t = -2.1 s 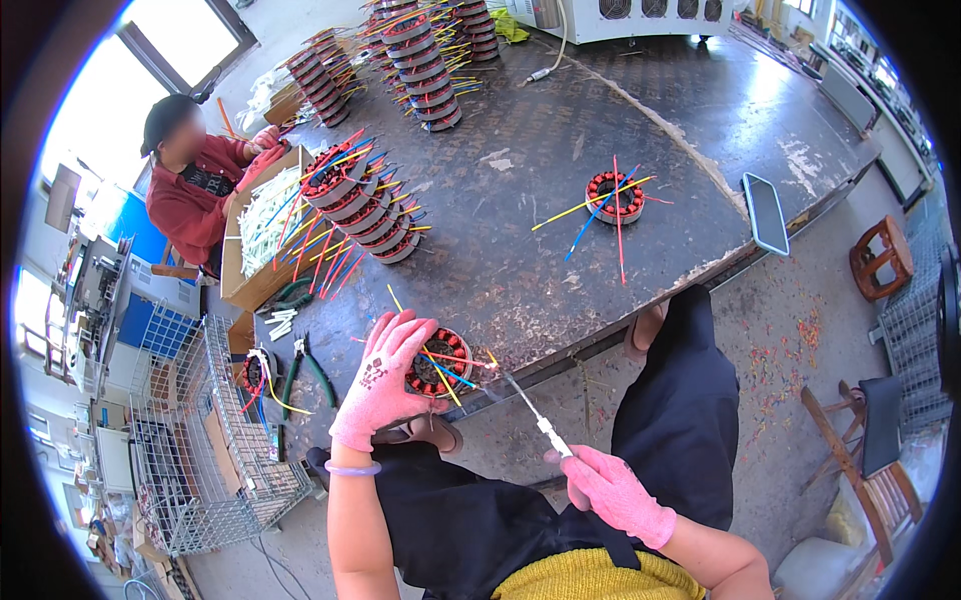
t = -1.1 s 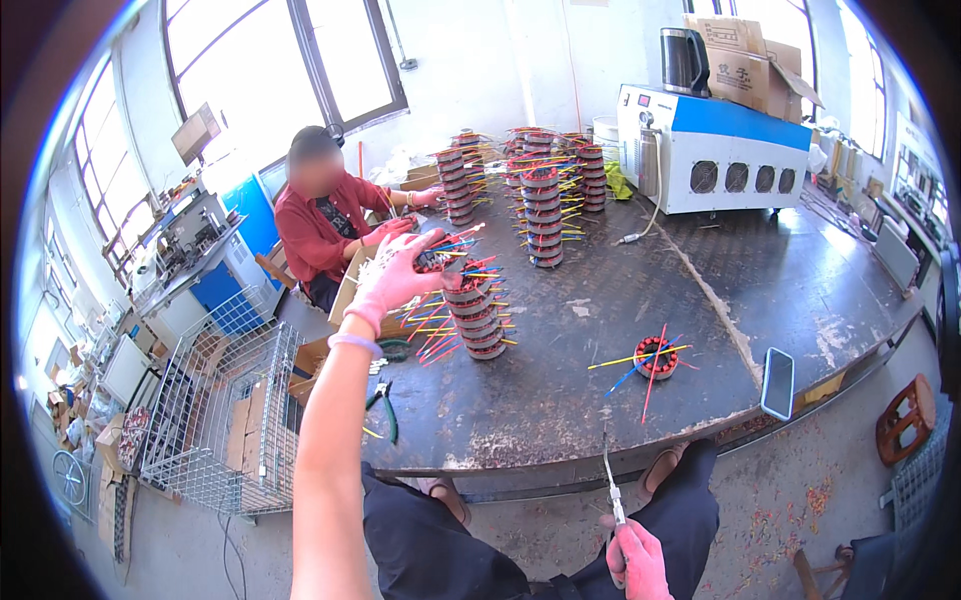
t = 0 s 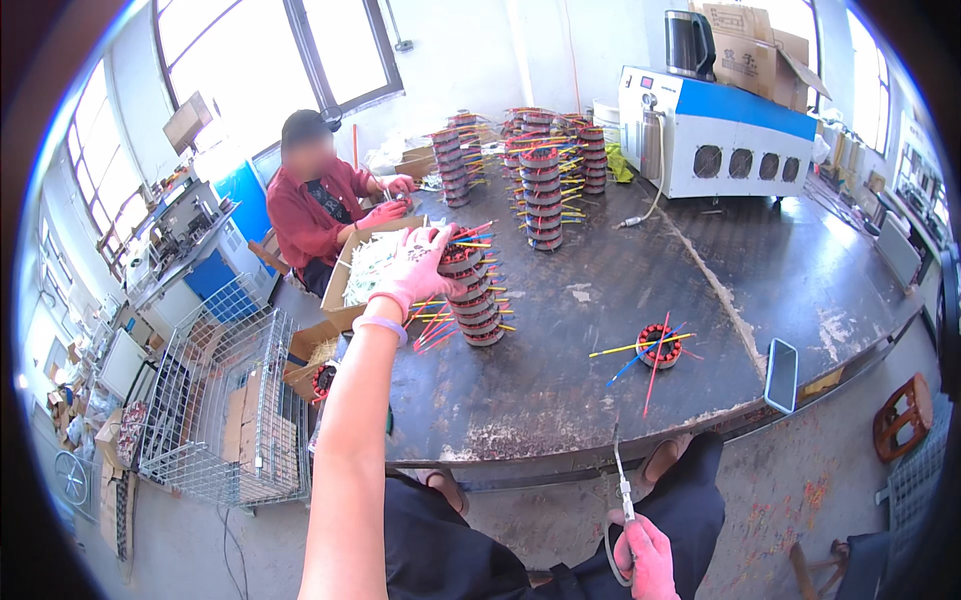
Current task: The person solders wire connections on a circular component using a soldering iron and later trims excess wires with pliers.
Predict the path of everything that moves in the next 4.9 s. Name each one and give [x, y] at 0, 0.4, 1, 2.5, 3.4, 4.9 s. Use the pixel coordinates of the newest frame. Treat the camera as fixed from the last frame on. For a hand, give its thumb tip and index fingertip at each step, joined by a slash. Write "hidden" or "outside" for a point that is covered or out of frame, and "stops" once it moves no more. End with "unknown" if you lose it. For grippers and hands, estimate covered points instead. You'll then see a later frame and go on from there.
round stator with red coils and colored wires: [658, 345] [658, 345] [661, 344] [485, 426] stops
soldering torch with white handle and thin metal tip: [626, 496] [630, 492] [687, 492] [570, 523] [555, 524] [551, 523]
left hand: [461, 291]/[453, 225] [453, 288]/[440, 214] [673, 366]/[648, 326] [493, 458]/[495, 395] [485, 457]/[490, 392] [480, 457]/[488, 392]
right hand: [630, 524]/[607, 522] [634, 525]/[614, 515] [685, 518]/[668, 510] [574, 546]/[562, 541] [560, 546]/[546, 544] [557, 545]/[541, 544]

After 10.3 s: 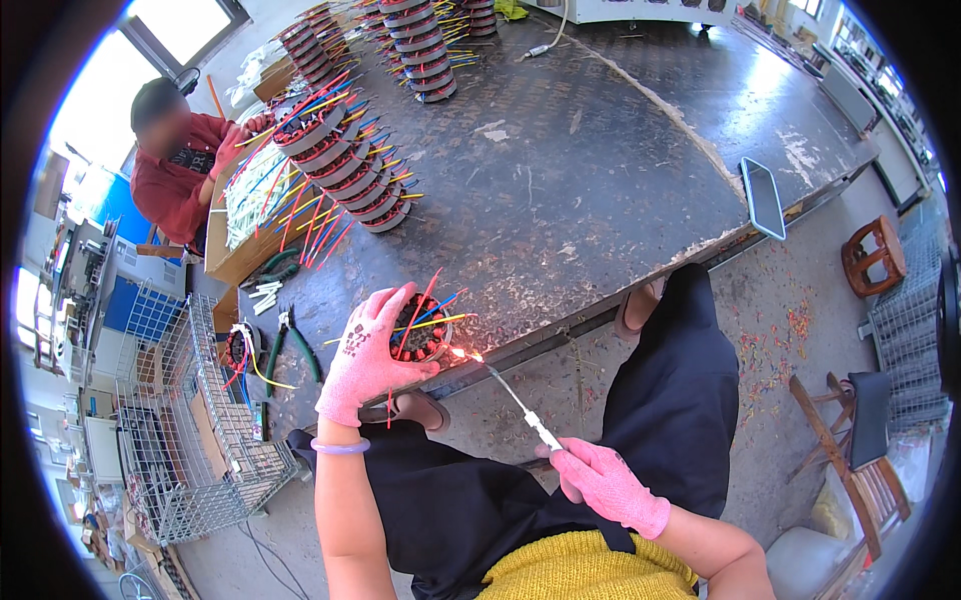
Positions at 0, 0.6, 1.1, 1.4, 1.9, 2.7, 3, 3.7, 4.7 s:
left hand: [432, 369]/[411, 287] [434, 374]/[426, 294] stops

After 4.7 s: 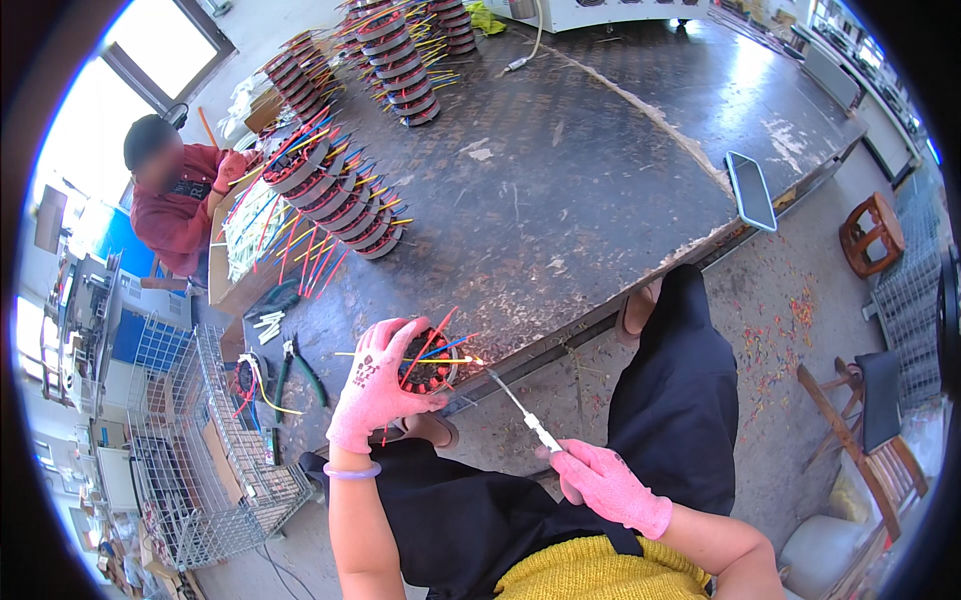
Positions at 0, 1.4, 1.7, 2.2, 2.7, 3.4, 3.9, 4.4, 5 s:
right hand: [556, 456]/[538, 460] [557, 453]/[539, 459] [563, 452]/[543, 455] [559, 453]/[540, 456] [561, 454]/[542, 456] [557, 453]/[537, 457] [557, 455]/[539, 458] [561, 456]/[540, 455] [577, 441]/[584, 470]

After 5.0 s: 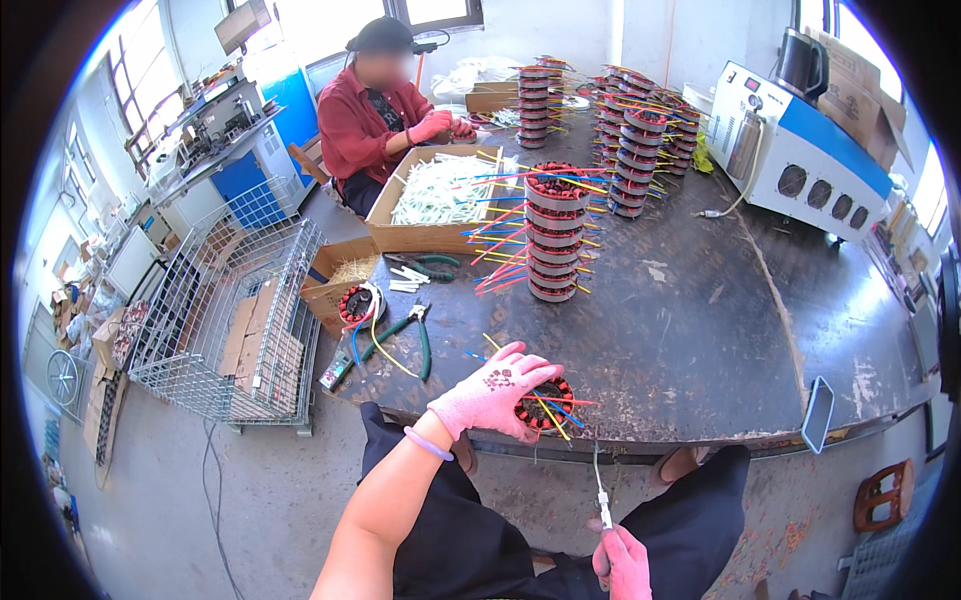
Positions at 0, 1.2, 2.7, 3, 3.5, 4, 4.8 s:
right hand: [610, 529]/[598, 554] [612, 530]/[589, 526] [613, 532]/[590, 528] [610, 533]/[590, 529] [611, 532]/[588, 531] [595, 536]/[578, 528] [591, 535]/[572, 528]

